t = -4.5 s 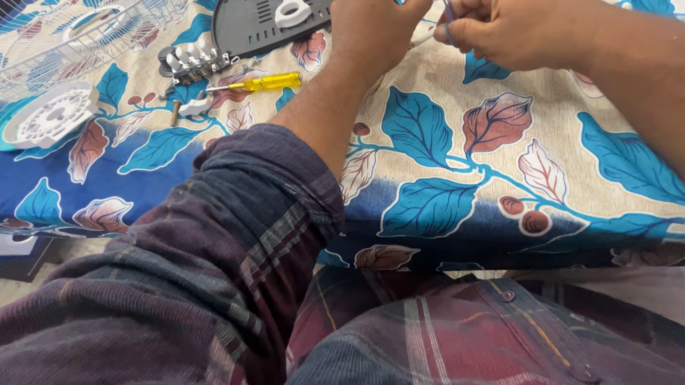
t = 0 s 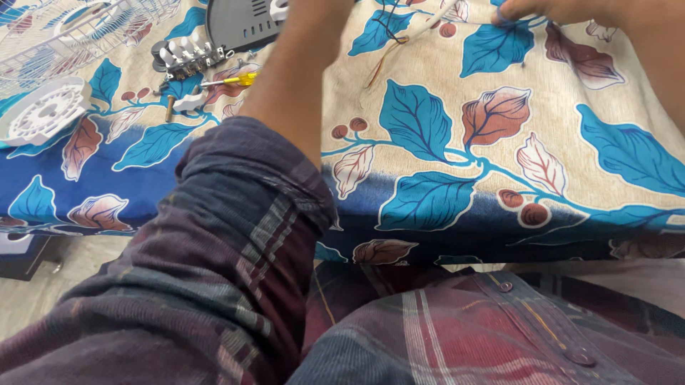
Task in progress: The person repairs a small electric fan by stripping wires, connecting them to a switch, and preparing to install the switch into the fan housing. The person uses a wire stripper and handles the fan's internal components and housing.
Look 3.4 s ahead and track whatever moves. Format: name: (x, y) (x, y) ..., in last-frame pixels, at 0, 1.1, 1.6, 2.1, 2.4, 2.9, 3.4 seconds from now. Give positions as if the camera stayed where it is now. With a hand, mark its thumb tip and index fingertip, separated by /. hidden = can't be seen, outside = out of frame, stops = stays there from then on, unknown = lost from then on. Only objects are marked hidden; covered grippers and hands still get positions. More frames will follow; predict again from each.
small blue-handled scissors: (505, 15) (442, 13) stops
left hand: outside/(356, 7) outside outside unknown
right hand: (515, 19)/(520, 11) (434, 39)/(445, 12) (437, 34)/(449, 17) (435, 35)/(450, 26) (440, 31)/(448, 22) (435, 33)/(448, 30) (436, 42)/(453, 30)

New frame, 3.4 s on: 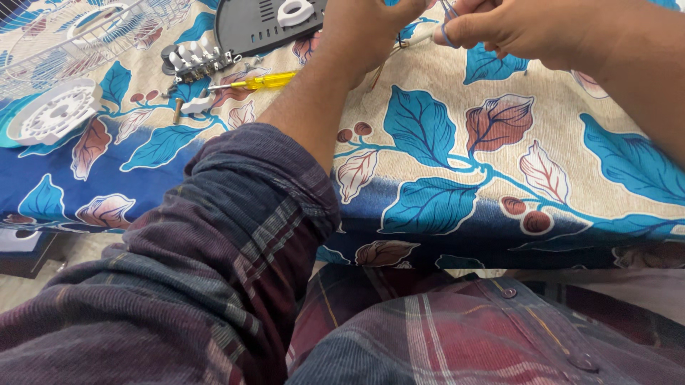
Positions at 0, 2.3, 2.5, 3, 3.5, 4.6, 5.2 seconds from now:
right hand: (445, 48)/(462, 37) (453, 35)/(451, 36) (452, 40)/(461, 36) (455, 39)/(454, 33) (452, 47)/(464, 31) (455, 47)/(467, 28) (452, 47)/(467, 25)

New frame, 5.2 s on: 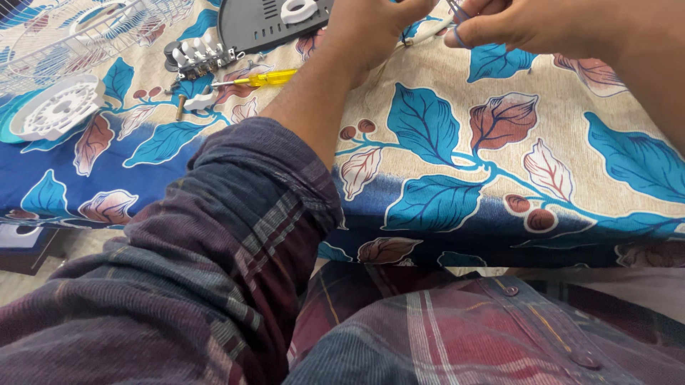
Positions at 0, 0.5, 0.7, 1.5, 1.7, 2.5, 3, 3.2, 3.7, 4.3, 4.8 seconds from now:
small blue-handled scissors: (458, 18) (499, 22) (534, 29) hidden hidden hidden hidden hidden hidden hidden hidden
white cable with coloured wires: (425, 36) (429, 37) (430, 38) (452, 27) (448, 26) (433, 46) (440, 40) (423, 57) (433, 55) (433, 49) (395, 57)
left hand: outside/(413, 3) (425, 5)/(417, 21) (434, 4)/(429, 14) (445, 30)/(437, 35) (445, 28)/(436, 33) (422, 21)/(412, 23) (420, 13)/(417, 18) (380, 16)/(372, 9) (411, 86)/(409, 71) (412, 75)/(403, 70) (313, 93)/(315, 85)
right hand: (455, 49)/(470, 27) (508, 38)/(514, 21) (544, 32)/(524, 24) (454, 17)/(455, 33) (461, 18)/(468, 42) (496, 34)/(519, 19) (427, 62)/(438, 37) (422, 76)/(424, 56) (445, 57)/(440, 46) (444, 26)/(440, 37) (423, 61)/(439, 47)

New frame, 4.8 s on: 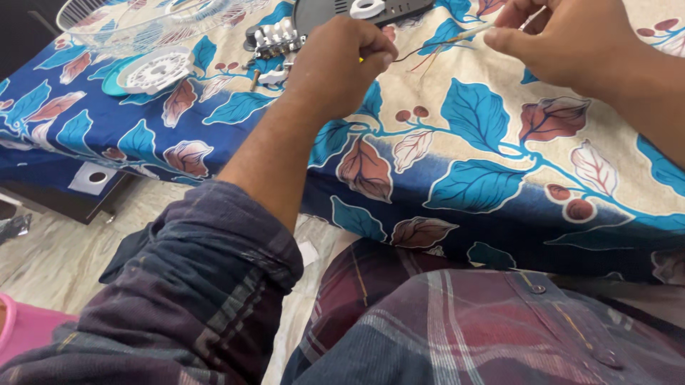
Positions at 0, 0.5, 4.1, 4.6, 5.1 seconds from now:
white cable with coloured wires: (467, 34) (463, 31) (523, 49) stops
fan switch with white push buttons: (278, 40) (278, 40) (460, 37) (464, 23) (491, 20)
left hand: (388, 59)/(389, 53) (275, 55)/(267, 52) (492, 11)/(474, 4) (475, 6)/(459, 20) outside/(496, 20)
right hand: (491, 42)/(508, 31) (446, 64)/(457, 38) (514, 21)/(516, 24) (550, 17)/(536, 30) (541, 6)/(547, 28)

